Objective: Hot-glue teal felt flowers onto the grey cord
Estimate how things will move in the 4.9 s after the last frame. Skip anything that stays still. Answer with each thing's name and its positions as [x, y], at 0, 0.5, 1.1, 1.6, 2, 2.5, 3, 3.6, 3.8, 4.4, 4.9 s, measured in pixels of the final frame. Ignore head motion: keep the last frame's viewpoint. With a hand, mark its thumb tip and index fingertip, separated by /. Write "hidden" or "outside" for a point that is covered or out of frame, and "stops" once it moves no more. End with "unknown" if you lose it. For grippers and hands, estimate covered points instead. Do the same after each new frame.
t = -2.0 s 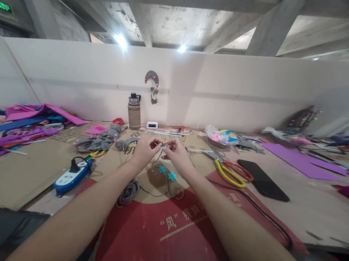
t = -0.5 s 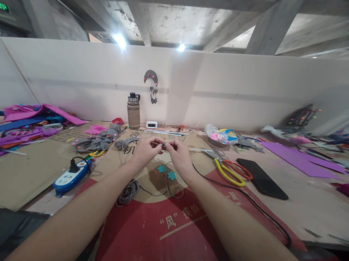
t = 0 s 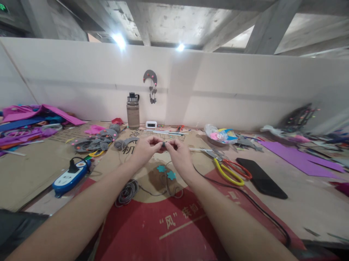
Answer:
teal felt flower: [164, 144] [163, 143] [163, 145] [164, 146] [166, 146] [163, 148] [164, 148] [163, 147] [162, 145] [160, 144] [154, 141]
left hand: [165, 143]/[164, 143] [163, 141]/[162, 143] [164, 143]/[163, 144] [164, 143]/[164, 144] [165, 142]/[166, 145] [165, 143]/[164, 146] [165, 143]/[164, 147] [165, 144]/[165, 145] [163, 141]/[163, 144] [161, 140]/[161, 143] [155, 137]/[152, 140]

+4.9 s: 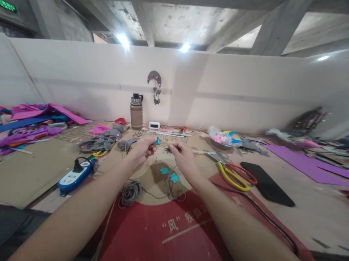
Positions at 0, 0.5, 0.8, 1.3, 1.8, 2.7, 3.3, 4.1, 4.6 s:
teal felt flower: [158, 142] [145, 136] [143, 134] [157, 140] [165, 145] [164, 143] [158, 136] [153, 134] [153, 133]
grey cord: [165, 163] [177, 168] [181, 170] [157, 156] [161, 158] [161, 158] [157, 156] [156, 154] [156, 153]
blue hot glue gun: hidden [170, 150] [170, 150] [170, 150] [170, 150] [170, 150] [180, 151] [179, 132] [174, 137]
left hand: [158, 138]/[155, 142] [146, 133]/[144, 135] [143, 131]/[142, 132] [159, 138]/[158, 140] [166, 142]/[165, 145] [164, 141]/[162, 142] [158, 136]/[156, 136] [153, 134]/[151, 134] [153, 133]/[151, 134]
right hand: [171, 145]/[170, 150] [173, 143]/[172, 147] [173, 146]/[170, 153] [173, 144]/[173, 145] [166, 148]/[166, 149] [164, 151]/[164, 155] [183, 156]/[185, 156] [175, 144]/[174, 139] [170, 147]/[169, 143]

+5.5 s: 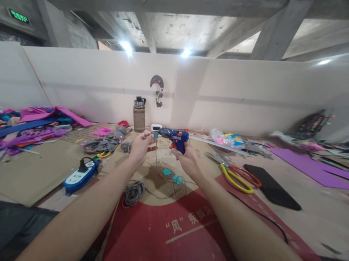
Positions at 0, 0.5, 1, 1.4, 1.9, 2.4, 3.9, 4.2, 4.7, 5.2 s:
teal felt flower: [155, 134] [156, 135] [156, 137] [156, 136] [156, 137] [156, 137] [161, 138] [163, 138] [170, 143] [170, 144]
grey cord: [156, 154] [155, 155] [155, 155] [155, 155] [155, 155] [155, 155] [157, 156] [157, 156] [165, 162] [175, 166]
blue hot glue gun: [177, 138] [176, 138] [175, 140] [174, 140] [174, 140] [175, 140] hidden [177, 151] [177, 151] hidden
left hand: [156, 134]/[153, 135] [157, 134]/[154, 136] [157, 135]/[155, 137] [157, 135]/[155, 137] [157, 135]/[155, 138] [157, 135]/[155, 138] [159, 137]/[159, 138] [161, 140]/[162, 139] [167, 144]/[168, 143] [171, 142]/[170, 142]

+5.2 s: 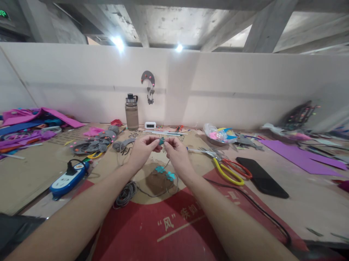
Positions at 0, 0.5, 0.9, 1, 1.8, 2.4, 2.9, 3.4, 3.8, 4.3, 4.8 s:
left hand: [161, 140]/[161, 139] [162, 140]/[162, 140] [162, 141]/[162, 142] [162, 141]/[162, 143] [162, 143]/[164, 144] [159, 138]/[161, 144] [148, 135]/[146, 143] [152, 139]/[149, 140] [150, 141]/[147, 140] [154, 135]/[156, 138] [162, 143]/[162, 145]

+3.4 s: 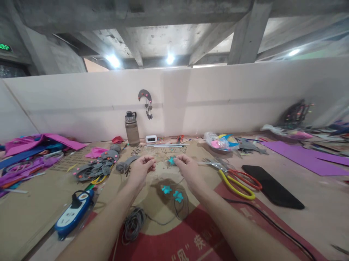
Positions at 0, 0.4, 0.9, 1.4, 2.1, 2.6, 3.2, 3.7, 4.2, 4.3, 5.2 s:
teal felt flower: [171, 161] [170, 163] [169, 164] [167, 166] [165, 165] [159, 159] [153, 157] stops
grey cord: [177, 182] [179, 184] [177, 186] [173, 186] [169, 185] [159, 181] [155, 176] stops
blue hot glue gun: [190, 168] [190, 168] [190, 168] [190, 168] [190, 168] [190, 168] [182, 165] [182, 149] [171, 156] stops
left hand: [157, 159]/[154, 159] [154, 161]/[151, 160] [158, 157]/[160, 158] [167, 164]/[168, 165] [164, 162]/[163, 164] [158, 157]/[156, 159] [151, 155]/[149, 156] [150, 155]/[149, 157] [149, 156]/[147, 159] stops
right hand: [174, 159]/[177, 163] [173, 161]/[174, 165] [171, 162]/[173, 166] [169, 164]/[170, 169] [169, 166]/[168, 164] [169, 165]/[167, 171] [187, 174]/[188, 170] [180, 160]/[179, 153] [171, 165]/[171, 163] stops

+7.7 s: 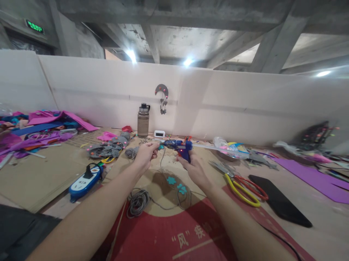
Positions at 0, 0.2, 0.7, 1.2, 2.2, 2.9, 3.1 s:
teal felt flower: [161, 146] [161, 146] [161, 146] [162, 147] [166, 147] [175, 153] [176, 155]
grey cord: [161, 163] [161, 163] [161, 163] [162, 163] [164, 164] [186, 178] [190, 181]
blue hot glue gun: [182, 147] [182, 147] [182, 148] [182, 147] [191, 159] [201, 159] hidden
left hand: [161, 144]/[159, 147] [161, 144]/[159, 146] [161, 144]/[158, 147] [161, 144]/[159, 146] [166, 145]/[164, 146] [175, 151]/[174, 153] [176, 151]/[174, 154]
right hand: [178, 156]/[179, 154] [179, 155]/[179, 152] [178, 156]/[179, 154] [179, 156]/[179, 153] [192, 161]/[196, 162] [177, 155]/[177, 154] [179, 154]/[178, 155]

